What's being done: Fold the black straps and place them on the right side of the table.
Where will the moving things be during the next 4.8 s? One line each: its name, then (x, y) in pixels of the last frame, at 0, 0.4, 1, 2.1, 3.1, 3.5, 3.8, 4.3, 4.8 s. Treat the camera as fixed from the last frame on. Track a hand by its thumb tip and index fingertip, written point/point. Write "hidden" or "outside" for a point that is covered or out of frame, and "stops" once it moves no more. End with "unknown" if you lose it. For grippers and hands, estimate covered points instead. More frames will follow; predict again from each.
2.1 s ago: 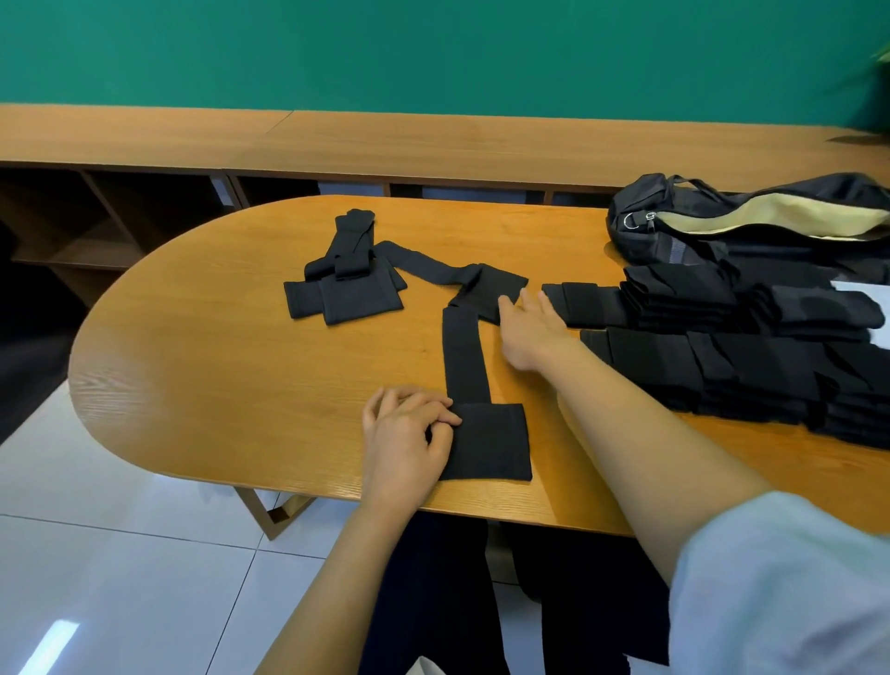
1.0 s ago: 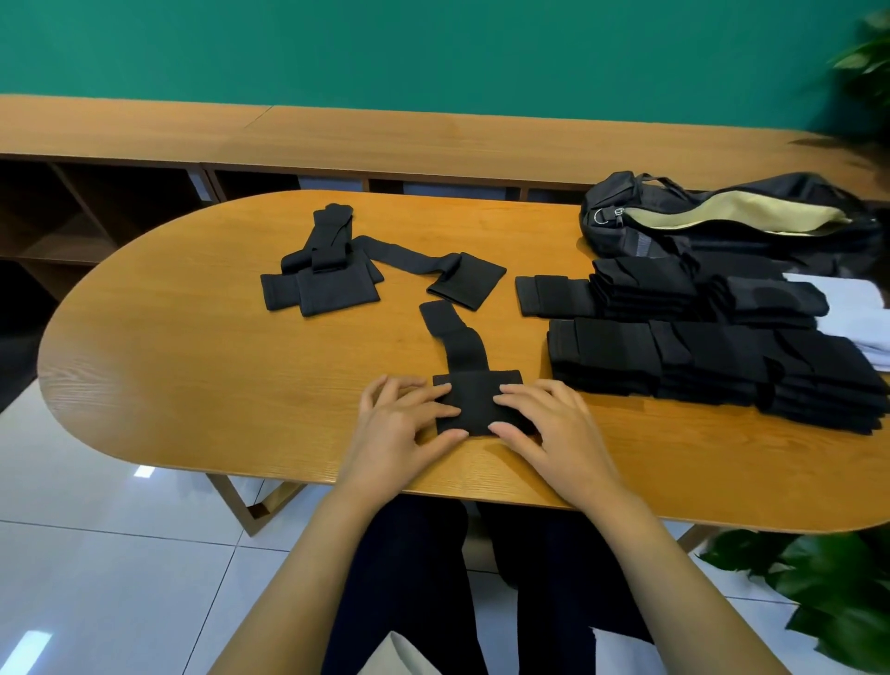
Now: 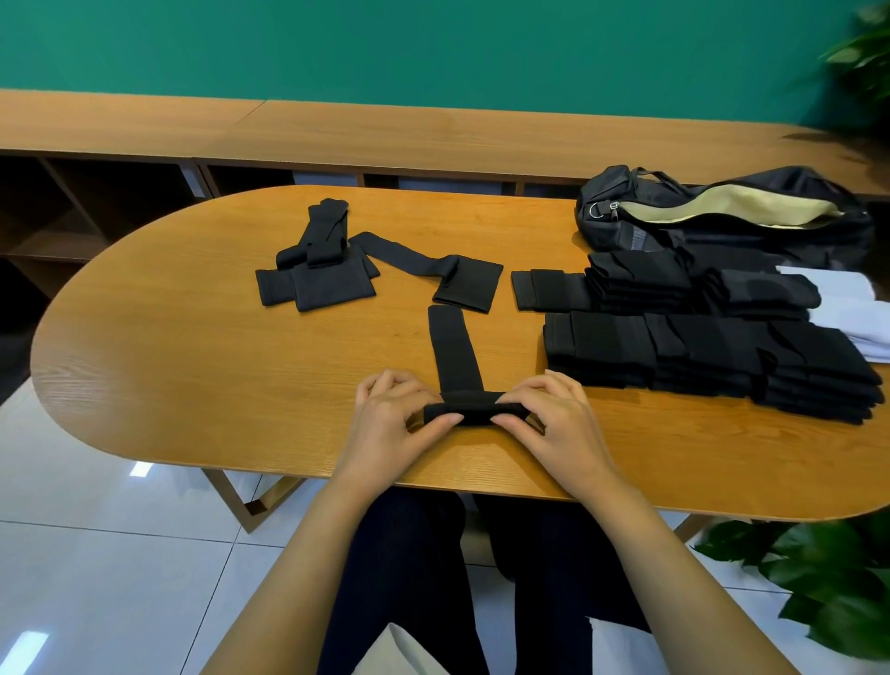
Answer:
black strap with wide cuff: (474, 408) (471, 401) (470, 384) (453, 397) (477, 417) (474, 420) (473, 419) (477, 420) (471, 405)
black strap with wide cuff: (467, 283) (467, 283) (467, 283) (455, 302) (474, 282) stops
left hand: (460, 413)/(452, 404) (451, 405)/(428, 418) (434, 396)/(424, 372) (443, 400)/(428, 361) (467, 413)/(449, 359) (467, 418)/(459, 356) (461, 413)/(446, 353) (461, 449)/(460, 397) (459, 428)/(447, 398)
right hand: (498, 413)/(497, 400) (496, 410)/(507, 395) (503, 397)/(509, 356) (457, 345)/(458, 320) (498, 421)/(496, 380) (492, 424)/(486, 382) (489, 423)/(483, 382) (493, 448)/(491, 388) (487, 406)/(490, 389)

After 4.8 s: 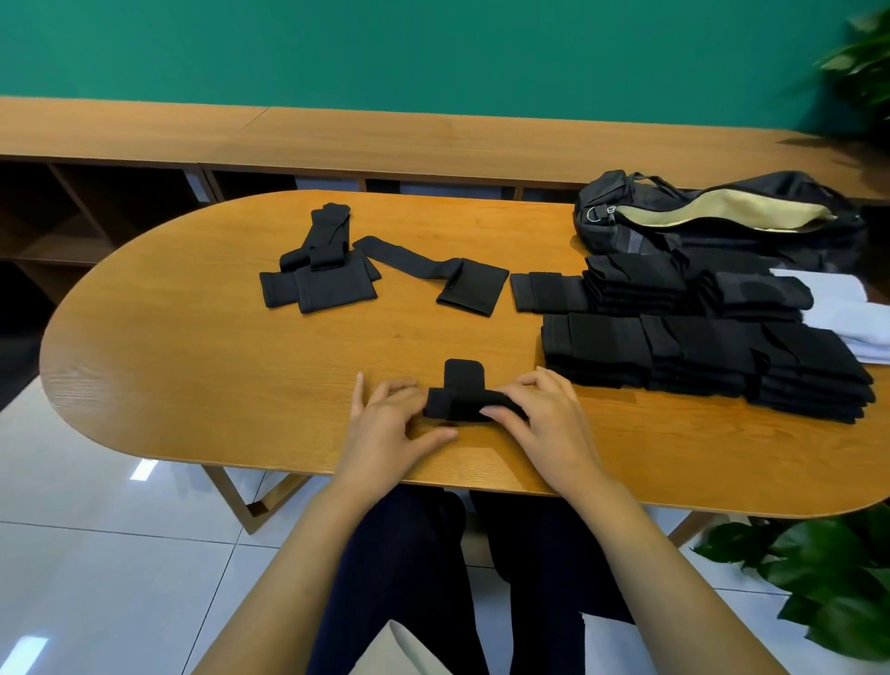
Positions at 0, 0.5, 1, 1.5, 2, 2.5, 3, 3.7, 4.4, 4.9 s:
black strap with wide cuff: (470, 404) (466, 377) (465, 366) (553, 254) (544, 272) (548, 279) stops
black strap with wide cuff: (473, 285) (473, 285) (473, 285) (473, 285) (473, 285) (452, 305) (460, 367) (466, 390) (462, 397) (465, 387)
left hand: (459, 425)/(447, 398) (445, 385)/(416, 364) (442, 383)/(440, 375) (403, 345)/(382, 319) (402, 345)/(388, 322) (398, 346)/(389, 328) (439, 380)/(432, 351) (437, 397)/(440, 394) (442, 400)/(436, 393) (432, 400)/(429, 392)
right hand: (486, 404)/(489, 388) (493, 392)/(515, 350) (454, 410)/(458, 408) (528, 287)/(547, 271) (519, 288)/(532, 301) (415, 332)/(427, 319) (473, 382)/(469, 366) (475, 420)/(480, 389) (473, 397)/(475, 384) (484, 394)/(489, 385)

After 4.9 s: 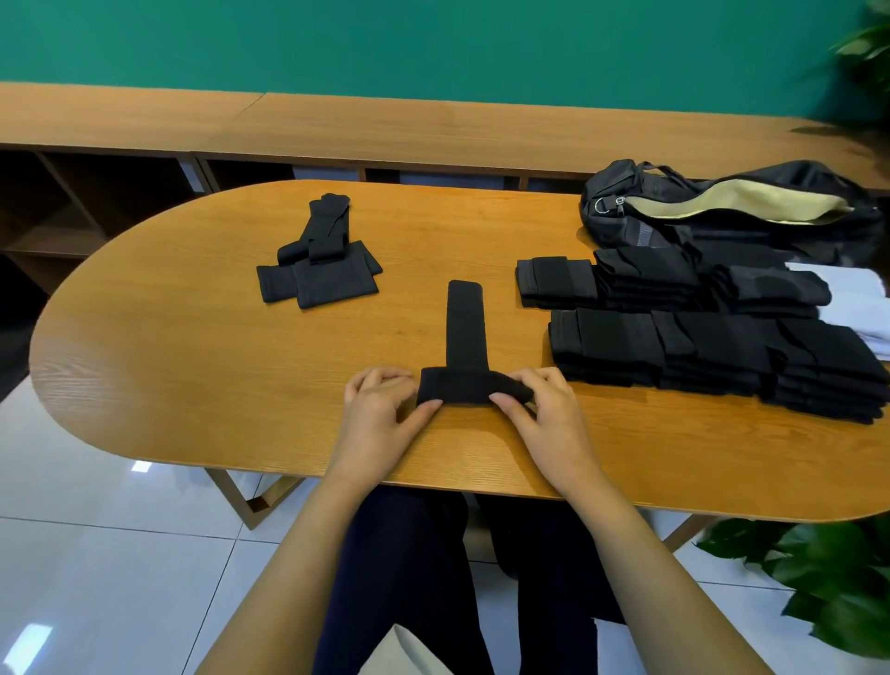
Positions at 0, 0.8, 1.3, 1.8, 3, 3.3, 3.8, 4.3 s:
left hand: (436, 400)/(433, 391) (431, 392)/(412, 338) (454, 419)/(446, 376) (443, 399)/(447, 386) (446, 404)/(441, 393) (439, 387)/(426, 370) (436, 396)/(415, 345) (458, 422)/(448, 376)
right hand: (490, 394)/(495, 384) (496, 392)/(516, 353) (501, 391)/(494, 376) (472, 409)/(475, 383) (482, 404)/(487, 383) (495, 391)/(510, 364) (493, 389)/(508, 362) (480, 396)/(471, 376)

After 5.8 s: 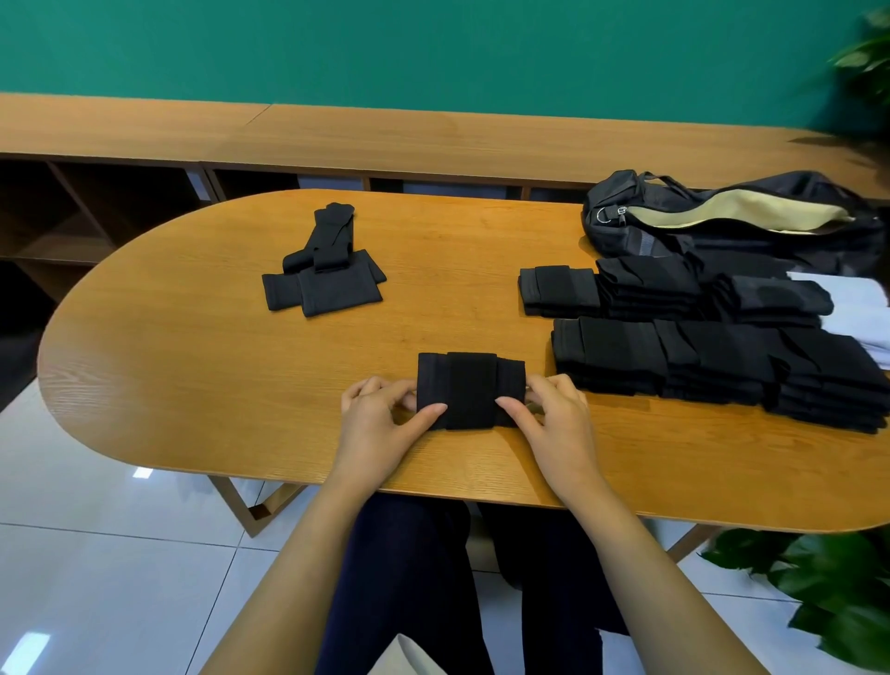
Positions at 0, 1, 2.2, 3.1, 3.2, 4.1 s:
black strap with wide cuff: (471, 390) (466, 376) (562, 275) stops
black strap with wide cuff: (339, 287) (339, 287) (339, 287) (351, 275) (384, 280) (456, 356)
black strap with wide cuff: (282, 291) (282, 291) (282, 291) (282, 291) (282, 291) (314, 331)
black strap with wide cuff: hidden hidden hidden hidden (335, 279) (406, 328)
left hand: (438, 403)/(426, 393) (440, 394)/(440, 378) (398, 369)/(389, 344) (327, 304)/(296, 282) (332, 307)/(308, 286) (397, 287)/(385, 268)
right hand: (499, 396)/(510, 386) (487, 402)/(481, 402) (532, 298)/(542, 303) (356, 318)/(367, 290) (379, 322)/(395, 294) (431, 308)/(434, 282)

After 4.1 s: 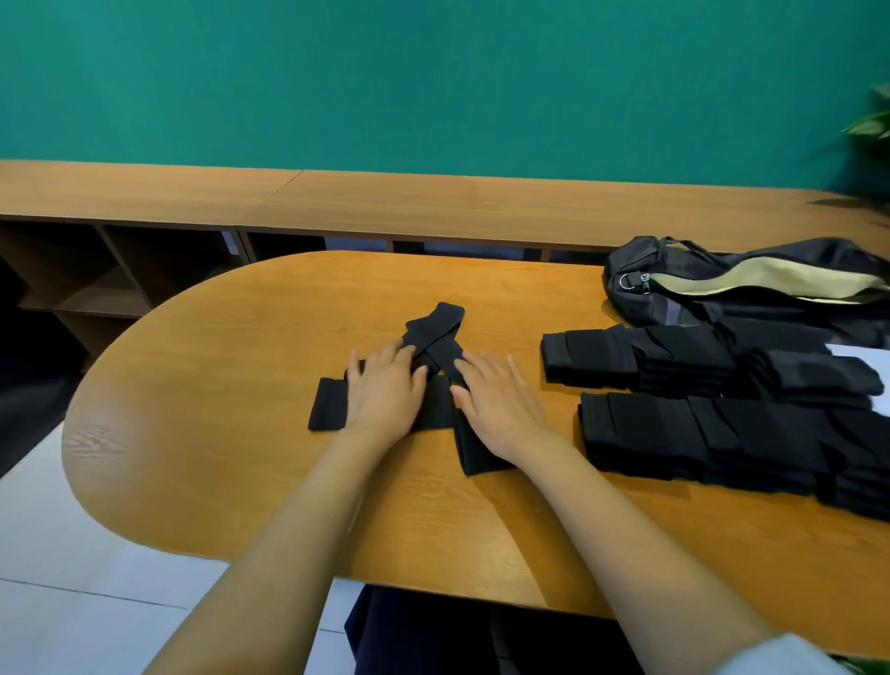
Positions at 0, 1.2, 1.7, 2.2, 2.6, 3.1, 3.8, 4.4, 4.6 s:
black strap with wide cuff: (481, 438) (501, 449) (501, 459) (500, 485) (498, 488) (491, 496) (493, 485) stops
black strap with wide cuff: (335, 404) (286, 399) (290, 409) stops
black strap with wide cuff: (428, 401) (375, 393) (364, 403) stops
left hand: (420, 358)/(408, 338) (378, 361)/(361, 336) (461, 440)/(453, 412) (492, 500)/(483, 476) (483, 492)/(480, 483) (476, 486)/(464, 487) (462, 483)/(432, 428) (493, 512)/(470, 461) (487, 502)/(471, 459)
right hand: (454, 382)/(457, 353) (442, 391)/(460, 363) (498, 470)/(496, 421) (514, 488)/(506, 463) (510, 497)/(507, 481) (505, 501)/(514, 475) (522, 483)/(538, 445) (523, 480)/(516, 458) (515, 480)/(514, 455)

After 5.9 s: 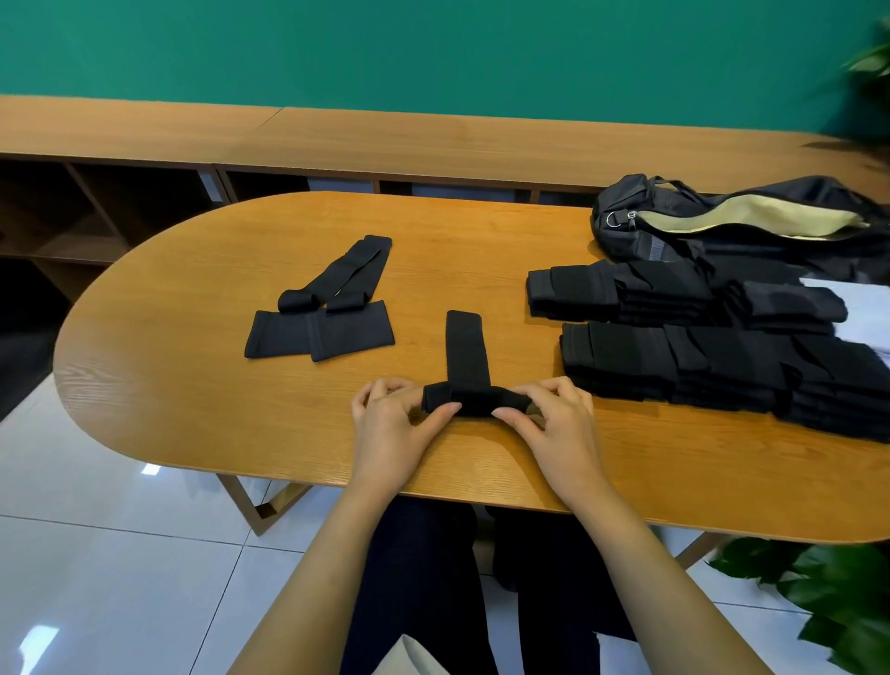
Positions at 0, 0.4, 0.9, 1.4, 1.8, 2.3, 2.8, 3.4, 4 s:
black strap with wide cuff: (474, 398) (477, 391) (474, 393) (474, 397) (472, 393) (477, 404) (478, 384) (470, 383) (503, 282)
left hand: (452, 403)/(445, 394) (449, 394)/(441, 395) (445, 394)/(416, 351) (476, 430)/(462, 381) (462, 404)/(461, 390) (464, 410)/(458, 393) (446, 398)/(433, 394) (467, 407)/(452, 374) (449, 384)/(410, 336)
right hand: (495, 408)/(503, 393) (510, 401)/(519, 407) (506, 404)/(517, 386) (512, 395)/(502, 380) (482, 425)/(482, 392) (495, 407)/(496, 387) (515, 395)/(525, 367) (512, 392)/(509, 395) (508, 338)/(521, 310)

